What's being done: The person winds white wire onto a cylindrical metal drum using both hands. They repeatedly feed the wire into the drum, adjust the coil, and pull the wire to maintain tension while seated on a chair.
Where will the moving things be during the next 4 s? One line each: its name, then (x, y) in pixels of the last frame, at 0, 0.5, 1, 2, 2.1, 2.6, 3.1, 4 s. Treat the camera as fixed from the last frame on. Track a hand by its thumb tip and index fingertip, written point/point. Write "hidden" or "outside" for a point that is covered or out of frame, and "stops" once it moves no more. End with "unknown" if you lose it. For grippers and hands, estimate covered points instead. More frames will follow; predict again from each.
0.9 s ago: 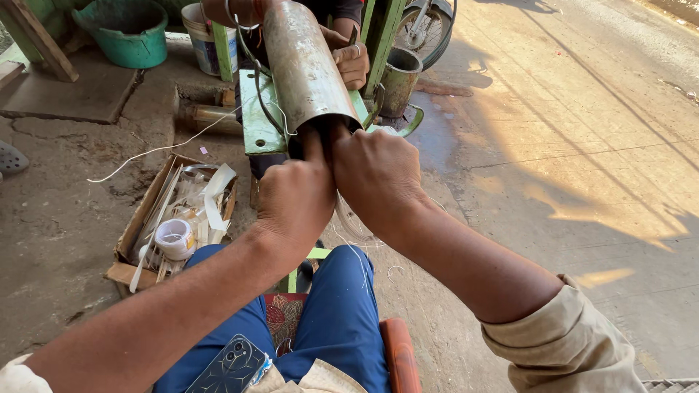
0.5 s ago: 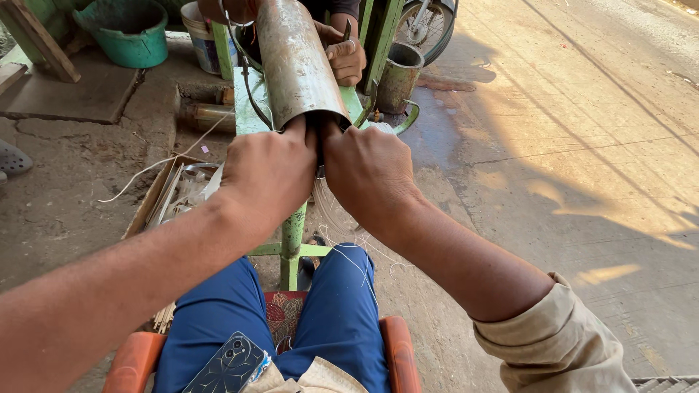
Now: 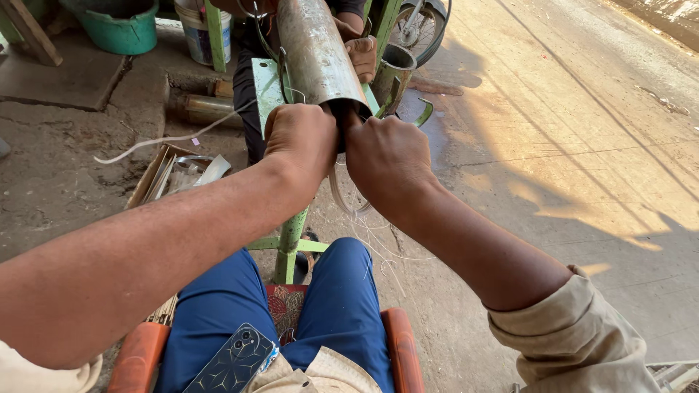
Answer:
coil of white wire: (344, 194) (342, 195) (343, 193) (358, 174) (356, 176) (359, 172) (361, 166) (365, 161)
left hand: (300, 154)/(296, 153) (309, 144)/(306, 139) (314, 153)/(305, 149) (307, 144)/(305, 137) (308, 147)/(313, 135) (321, 145)/(317, 137) (331, 137)/(311, 134) (331, 142)/(320, 125)
right hand: (362, 142)/(359, 127) (357, 148)/(362, 149) (351, 150)/(359, 148) (366, 142)/(357, 118) (379, 157)/(358, 123) (385, 166)/(367, 126) (376, 157)/(375, 142) (362, 142)/(369, 144)

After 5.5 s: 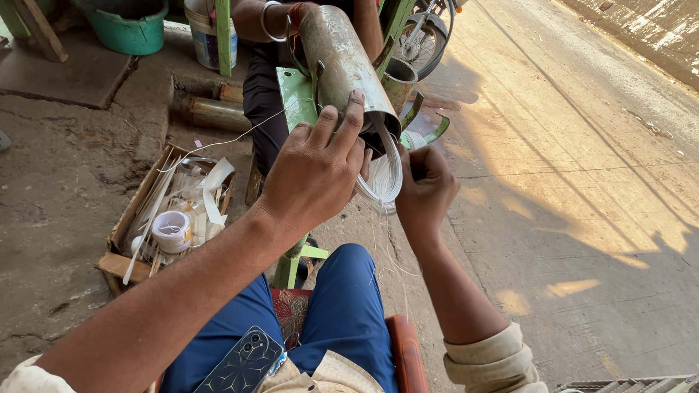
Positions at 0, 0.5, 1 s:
left hand: (361, 155)/(347, 136) (343, 141)/(327, 129) (352, 132)/(342, 111)
right hand: (401, 145)/(405, 161) (390, 145)/(371, 113) (393, 140)/(404, 139)

